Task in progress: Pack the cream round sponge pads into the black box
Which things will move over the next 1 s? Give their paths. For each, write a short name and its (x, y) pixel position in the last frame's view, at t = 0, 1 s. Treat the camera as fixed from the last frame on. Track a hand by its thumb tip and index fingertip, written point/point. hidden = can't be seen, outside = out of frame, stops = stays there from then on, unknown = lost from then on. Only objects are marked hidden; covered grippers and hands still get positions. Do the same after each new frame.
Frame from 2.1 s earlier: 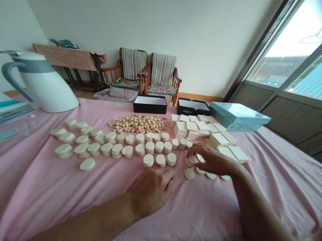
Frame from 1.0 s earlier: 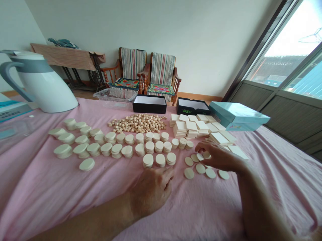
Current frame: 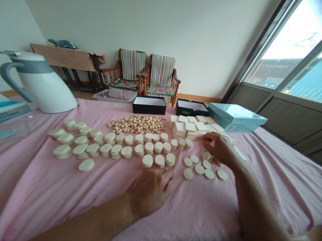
right hand: (205, 142)/(201, 141) (199, 161)/(190, 154)

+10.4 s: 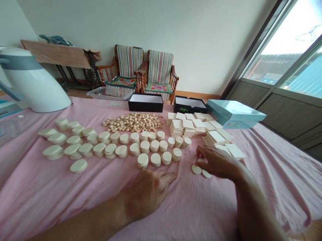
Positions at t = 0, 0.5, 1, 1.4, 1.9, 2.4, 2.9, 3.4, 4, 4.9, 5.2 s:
cream round sponge pad: hidden hidden (220, 175) (214, 168) (206, 169) (209, 173) (184, 153) (162, 159) (116, 147) (79, 164) (80, 163)
cream round sponge pad: (207, 174) (207, 174) (207, 174) (207, 174) (207, 174) (209, 176) (183, 156) (160, 162) (112, 151) (76, 168) (77, 166)
cream round sponge pad: (201, 161) (195, 159) stops
right hand: (200, 162)/(199, 159) (206, 161)/(207, 162) (221, 176)/(214, 172) (215, 173)/(212, 169) (206, 170)/(206, 170) (209, 175)/(209, 177) (185, 157)/(183, 153) (164, 167)/(158, 155) (197, 139)/(200, 129) (191, 144)/(191, 139) (190, 146)/(188, 142)

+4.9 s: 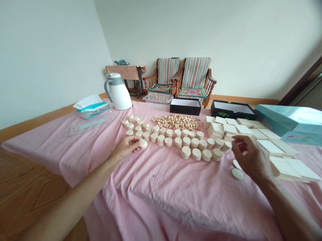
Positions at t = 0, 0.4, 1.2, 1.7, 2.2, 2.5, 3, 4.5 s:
cream round sponge pad: (237, 164) (237, 164) (237, 164) (235, 162) (239, 168) (236, 170) (197, 166) (143, 141)
cream round sponge pad: (237, 174) (237, 174) (237, 174) (237, 174) (237, 174) (237, 173) (197, 168) (143, 143)
left hand: (144, 142)/(142, 142) (147, 146)/(144, 139) (147, 146)/(146, 139) (158, 158)/(155, 163) (157, 158)/(155, 161) (158, 157)/(155, 162) (180, 164)/(179, 159) (146, 139)/(145, 139)
right hand: (234, 144)/(233, 140) (233, 146)/(230, 142) (240, 143)/(236, 142) (247, 167)/(230, 160) (247, 174)/(241, 170) (239, 174)/(236, 172) (204, 174)/(196, 162) (227, 152)/(226, 148)

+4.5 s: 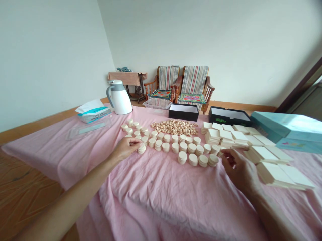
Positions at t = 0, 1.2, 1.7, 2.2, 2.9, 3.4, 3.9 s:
left hand: (144, 144)/(143, 144) (143, 151)/(144, 154) unknown

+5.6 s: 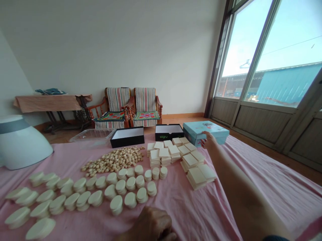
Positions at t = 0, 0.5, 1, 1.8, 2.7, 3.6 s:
left hand: (173, 240)/(165, 239) (174, 240)/(164, 240) outside outside outside unknown

